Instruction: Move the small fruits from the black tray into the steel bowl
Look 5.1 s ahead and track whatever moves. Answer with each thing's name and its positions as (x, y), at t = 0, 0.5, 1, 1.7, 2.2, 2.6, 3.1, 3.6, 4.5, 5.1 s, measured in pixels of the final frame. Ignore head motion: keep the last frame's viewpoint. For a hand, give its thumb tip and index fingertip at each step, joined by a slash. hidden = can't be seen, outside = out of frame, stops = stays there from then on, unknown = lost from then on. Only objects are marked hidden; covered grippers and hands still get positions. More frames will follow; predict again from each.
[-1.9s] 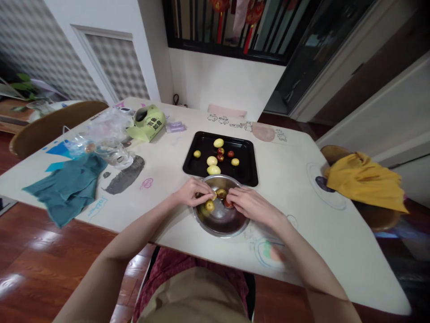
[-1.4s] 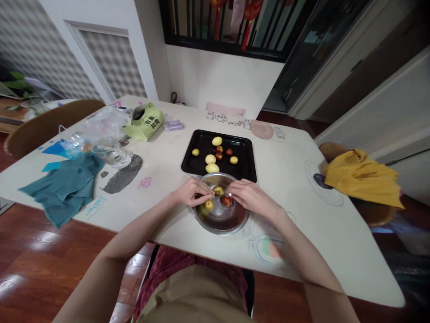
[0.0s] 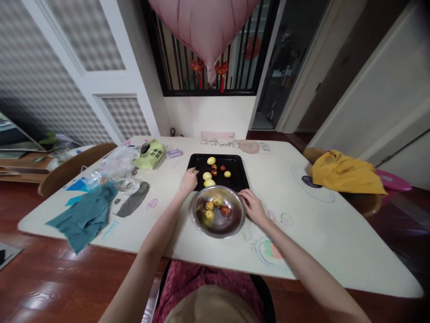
small yellow-green fruit: (196, 171) (198, 175) (213, 194) (223, 219) stops
small yellow-green fruit: (227, 174) (227, 174) (227, 174) (227, 174) (227, 174) (227, 174) (227, 174) (227, 174) (229, 180) (217, 210)
left hand: (194, 178)/(200, 173) (200, 178)/(201, 172) (217, 201)/(218, 192) (224, 225)/(228, 221) (224, 223)/(232, 221) (223, 223)/(232, 219) (214, 195)/(217, 194) (212, 196)/(216, 195) (211, 195)/(216, 195) (210, 192)/(215, 194)
right hand: (241, 197)/(235, 198) (241, 197)/(236, 198) (241, 197)/(236, 199) (243, 199)/(236, 198) (240, 202)/(232, 202) (240, 203)/(233, 203) (243, 197)/(235, 197) (231, 177)/(223, 173) (229, 185)/(223, 180) (218, 214)/(212, 215)

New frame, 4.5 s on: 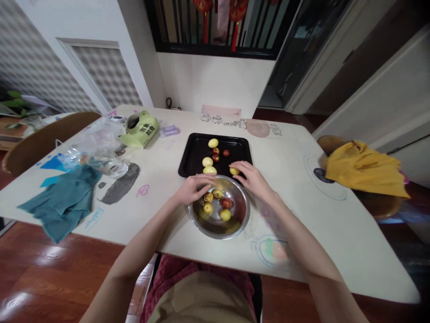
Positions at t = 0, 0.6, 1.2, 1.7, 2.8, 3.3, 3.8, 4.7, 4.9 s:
small yellow-green fruit: (234, 170) (217, 204) stops
small dark red fruit: (226, 153) (226, 153) (226, 153) (226, 153) (229, 162) (216, 212) (212, 217) (210, 213) (210, 213)
left hand: (212, 186)/(217, 186) (210, 184)/(216, 185) (210, 184)/(216, 185) (211, 184)/(217, 186) (211, 184)/(217, 186) (211, 184)/(217, 186) (210, 185)/(217, 186) (207, 179)/(213, 177) (206, 165)/(211, 163)
right hand: (233, 175)/(227, 169) (218, 207)/(211, 209) (218, 206)/(215, 208) (231, 171)/(223, 165) (230, 166)/(222, 161) (217, 216)/(209, 216) (215, 217)/(211, 221) (222, 186)/(221, 189) (228, 191)/(225, 193)

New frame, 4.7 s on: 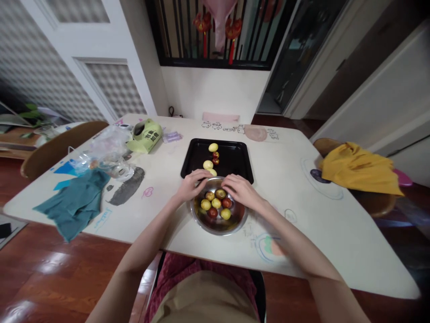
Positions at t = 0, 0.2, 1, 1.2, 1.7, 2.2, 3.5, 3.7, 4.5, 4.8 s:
small mottled red-yellow fruit: (216, 161) (216, 161) (219, 160) (224, 167) (218, 209) (220, 211) (219, 216) stops
left hand: (208, 180)/(213, 179) (207, 167)/(211, 166) (215, 164)/(220, 159) (222, 171)/(229, 165) (215, 213)/(223, 205) (217, 216)/(223, 206) (208, 172)/(212, 172) (208, 176)/(212, 177) stops
right hand: (223, 186)/(221, 190) (227, 191)/(225, 193) (236, 200)/(232, 203) (233, 205)/(229, 208) (227, 218)/(224, 219) (230, 216)/(229, 219) (235, 206)/(227, 206) (236, 206)/(228, 207) (233, 169)/(227, 170) (221, 160)/(212, 156)

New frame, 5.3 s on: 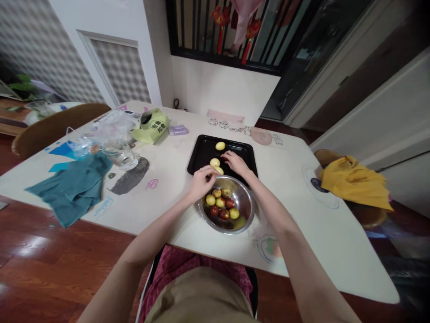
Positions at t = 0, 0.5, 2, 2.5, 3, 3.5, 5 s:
small mottled red-yellow fruit: (223, 158) (235, 191) (236, 195) (236, 195) (236, 195) (236, 195) hidden
large pale yellow fruit: (215, 162) (215, 162) (215, 162) (215, 162) (215, 162) (215, 162) (228, 195)
left hand: (214, 175)/(221, 178) (214, 175)/(220, 178) (215, 175)/(220, 178) (215, 175)/(220, 179) (211, 171)/(217, 172) (205, 165)/(211, 164) (216, 172)/(218, 165)
right hand: (227, 162)/(220, 158) (236, 195)/(229, 191) (214, 212)/(202, 205) (219, 212)/(208, 206) (241, 174)/(229, 168) (223, 164)/(209, 161) (228, 200)/(219, 194)

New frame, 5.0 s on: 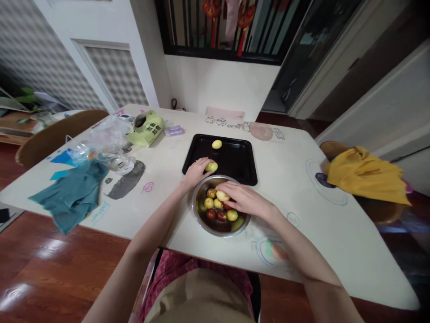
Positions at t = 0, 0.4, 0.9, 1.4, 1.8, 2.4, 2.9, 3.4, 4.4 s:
large yellow fruit: (212, 167) (213, 166) (209, 169) (214, 180) (216, 187) (215, 193) (213, 192) (217, 193) (218, 191)
left hand: (213, 171)/(214, 164) (215, 173)/(217, 164) (214, 175)/(209, 162) (219, 190)/(218, 176) (218, 196)/(220, 183) (218, 206)/(221, 191) (216, 205)/(220, 189) (217, 202)/(221, 190) (218, 201)/(223, 184)
right hand: (224, 201)/(214, 194) (226, 203)/(217, 196) (229, 201)/(222, 195) (229, 206)/(222, 198) (229, 204)/(226, 198) (230, 204)/(221, 197) (232, 207)/(223, 193) (228, 206)/(222, 193) (231, 205)/(227, 190)

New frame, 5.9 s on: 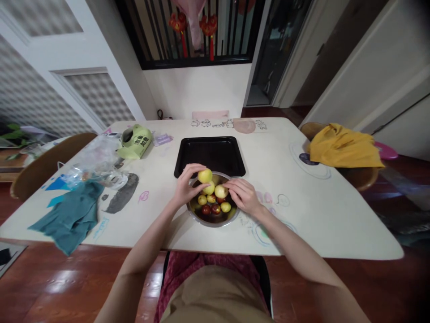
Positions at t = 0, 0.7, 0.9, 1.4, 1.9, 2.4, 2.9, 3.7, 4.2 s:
steel bowl: (213, 199) (213, 199) (213, 199) (213, 199) (213, 199) (213, 199) (212, 199) (217, 159) (215, 153)
small yellow-green fruit: (226, 206) (226, 206) (226, 206) (226, 206) (226, 206) (226, 206) (226, 206) (225, 167) hidden
small dark red fruit: (206, 209) (206, 209) (206, 209) (206, 209) (206, 209) (206, 209) (206, 209) (209, 170) hidden
small mottled red-yellow fruit: (216, 209) (216, 209) (216, 209) (216, 209) (216, 209) (216, 209) (216, 209) (217, 169) hidden
large pale yellow fruit: (221, 191) (220, 190) (220, 190) (220, 190) (221, 190) (221, 190) (221, 190) (220, 153) (206, 154)
large yellow fruit: (209, 188) (209, 188) (209, 188) (209, 188) (209, 188) (209, 188) (209, 188) (207, 152) (193, 164)
large yellow fruit: (205, 176) (210, 200) (210, 200) (211, 200) (210, 200) (210, 200) (210, 200) (209, 161) (206, 165)
left hand: (211, 184)/(205, 171) (213, 210)/(215, 199) (213, 212)/(216, 198) (211, 202)/(212, 189) (187, 168)/(193, 171) (205, 186)/(209, 181) (201, 180)/(208, 176) (200, 176)/(198, 161) (204, 179)/(203, 166)
right hand: (229, 190)/(220, 187) (229, 195)/(220, 191) (229, 196)/(219, 192) (230, 196)/(221, 192) (240, 178)/(233, 177) (231, 185)/(230, 185) (232, 195)/(227, 192) (231, 155)/(230, 156) (226, 143)/(228, 148)

